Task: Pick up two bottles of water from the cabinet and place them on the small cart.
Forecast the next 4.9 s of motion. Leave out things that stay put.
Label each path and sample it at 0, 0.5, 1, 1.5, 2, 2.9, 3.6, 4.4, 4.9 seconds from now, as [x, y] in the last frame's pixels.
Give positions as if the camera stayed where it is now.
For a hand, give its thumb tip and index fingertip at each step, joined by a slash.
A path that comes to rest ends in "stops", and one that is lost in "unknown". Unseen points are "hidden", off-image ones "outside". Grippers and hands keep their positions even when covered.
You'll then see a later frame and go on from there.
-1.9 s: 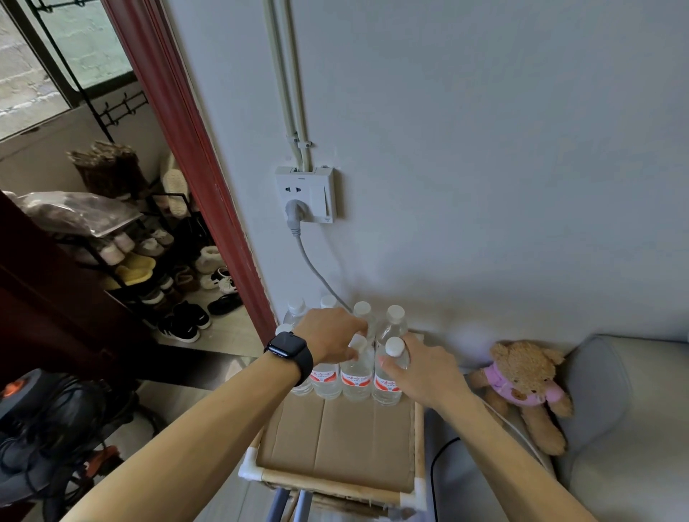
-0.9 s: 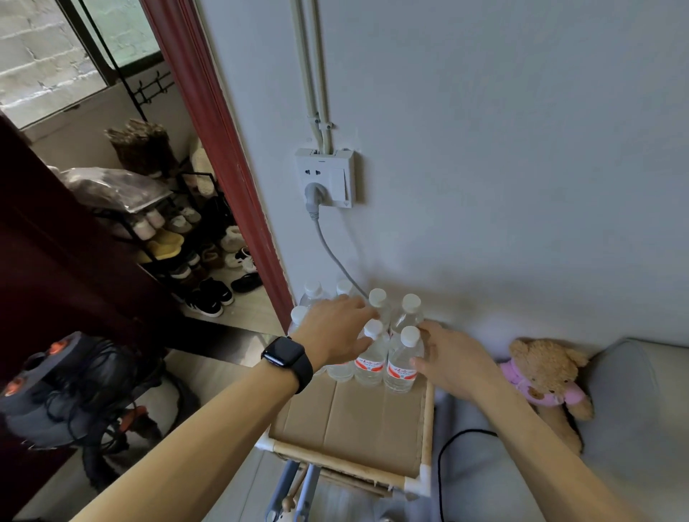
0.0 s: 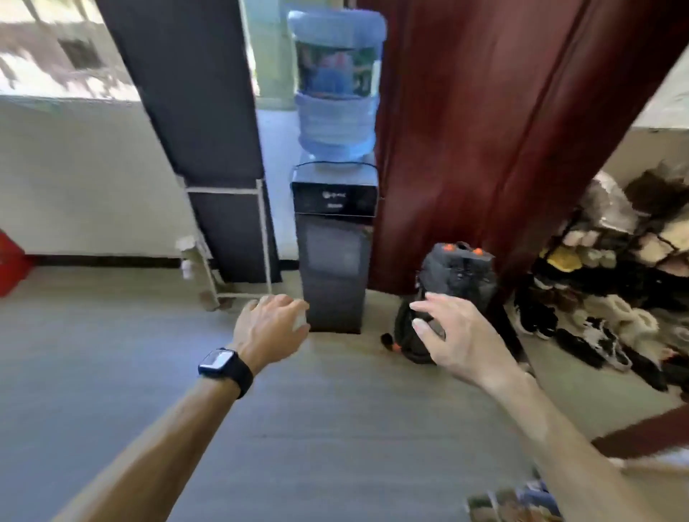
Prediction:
left hand: [309, 325]/[309, 306] outside outside outside outside outside outside outside outside
right hand: [416, 323]/[413, 311] outside outside outside outside outside outside outside outside

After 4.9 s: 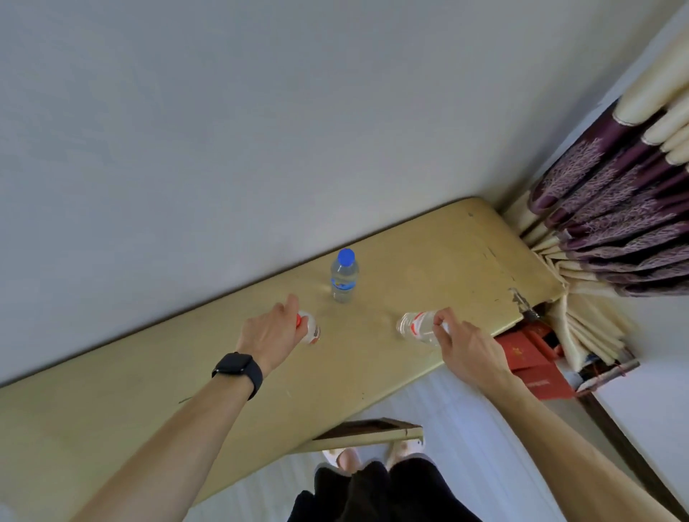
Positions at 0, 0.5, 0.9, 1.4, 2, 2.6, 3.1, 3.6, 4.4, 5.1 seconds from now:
red-capped water bottle: [307, 327] [427, 393] outside hidden hidden hidden hidden hidden hidden hidden
white-capped water bottle: [421, 326] [518, 482] outside hidden hidden hidden hidden hidden hidden hidden
left hand: [303, 313]/[289, 315] [457, 412]/[443, 401] outside unknown
right hand: [437, 327]/[440, 323] [584, 513]/[603, 521] outside unknown

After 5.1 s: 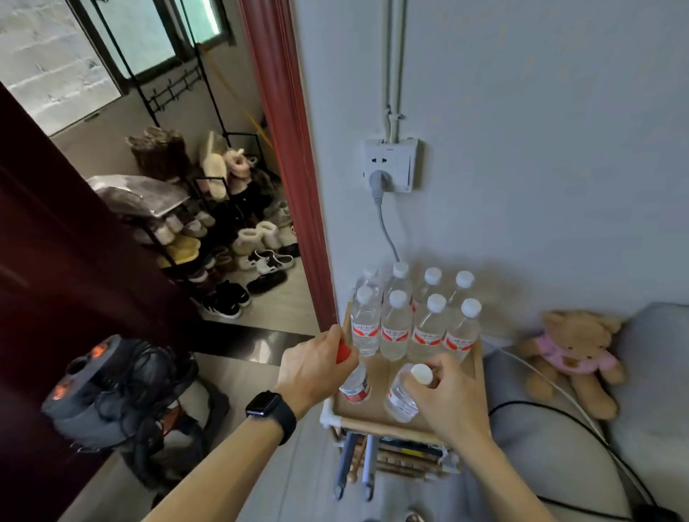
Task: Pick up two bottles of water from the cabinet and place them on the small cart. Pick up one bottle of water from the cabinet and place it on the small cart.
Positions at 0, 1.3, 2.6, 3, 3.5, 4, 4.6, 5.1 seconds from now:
red-capped water bottle: [351, 376] [356, 355] [358, 348] [359, 347] [358, 348] [359, 350] [359, 350] hidden
white-capped water bottle: [408, 393] [394, 367] [391, 355] [391, 354] [392, 354] [394, 356] [394, 356] hidden
left hand: [355, 343]/[336, 348] [358, 339]/[363, 319] [368, 329]/[360, 313] [370, 331]/[363, 313] [360, 331]/[360, 310] [333, 353]/[332, 331] [170, 491]/[164, 462] unknown
right hand: [405, 370]/[423, 373] [379, 346]/[393, 338] [384, 337]/[391, 333] [383, 335]/[394, 332] [383, 342]/[397, 329] [394, 367]/[405, 371] [252, 443]/[245, 424] unknown

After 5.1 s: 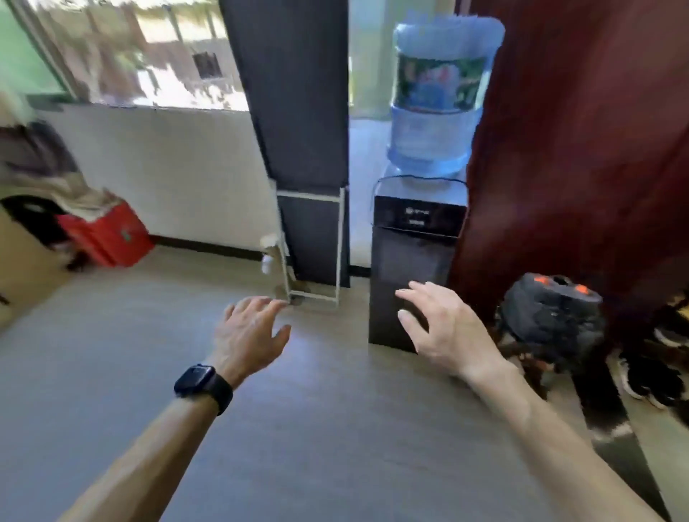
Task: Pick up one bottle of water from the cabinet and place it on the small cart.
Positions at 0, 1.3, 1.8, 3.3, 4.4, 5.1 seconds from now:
left hand: [290, 324]/[286, 300] outside outside outside outside outside
right hand: [402, 315]/[398, 294] outside outside outside outside outside

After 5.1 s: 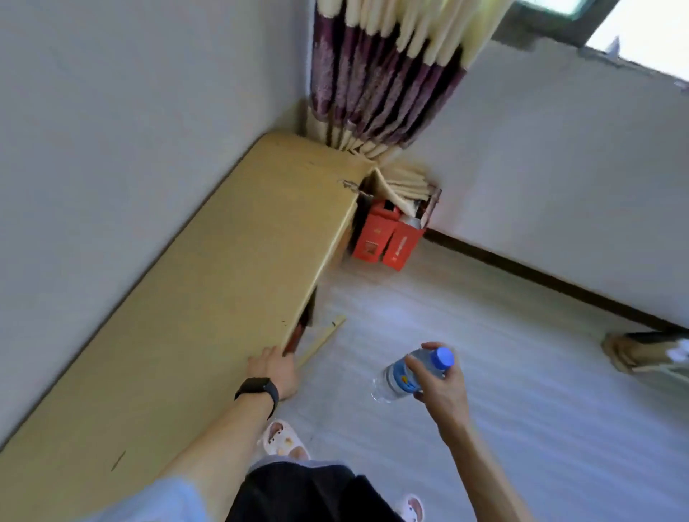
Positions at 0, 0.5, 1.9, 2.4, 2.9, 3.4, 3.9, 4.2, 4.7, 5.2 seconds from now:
blue-capped water bottle: [409, 375] outside hidden hidden hidden hidden hidden outside hidden outside
left hand: [292, 370]/[289, 364] outside outside outside unknown
right hand: [405, 359]/[420, 349] outside unknown

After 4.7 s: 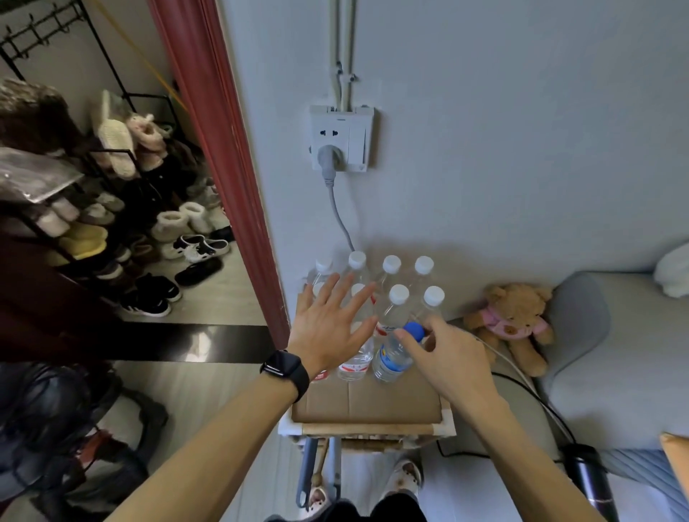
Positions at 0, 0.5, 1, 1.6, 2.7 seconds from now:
right hand: [398, 329]/[422, 341] [394, 327]/[421, 336] [399, 335]/[405, 330] [396, 338]/[414, 341] [416, 323]/[413, 327]

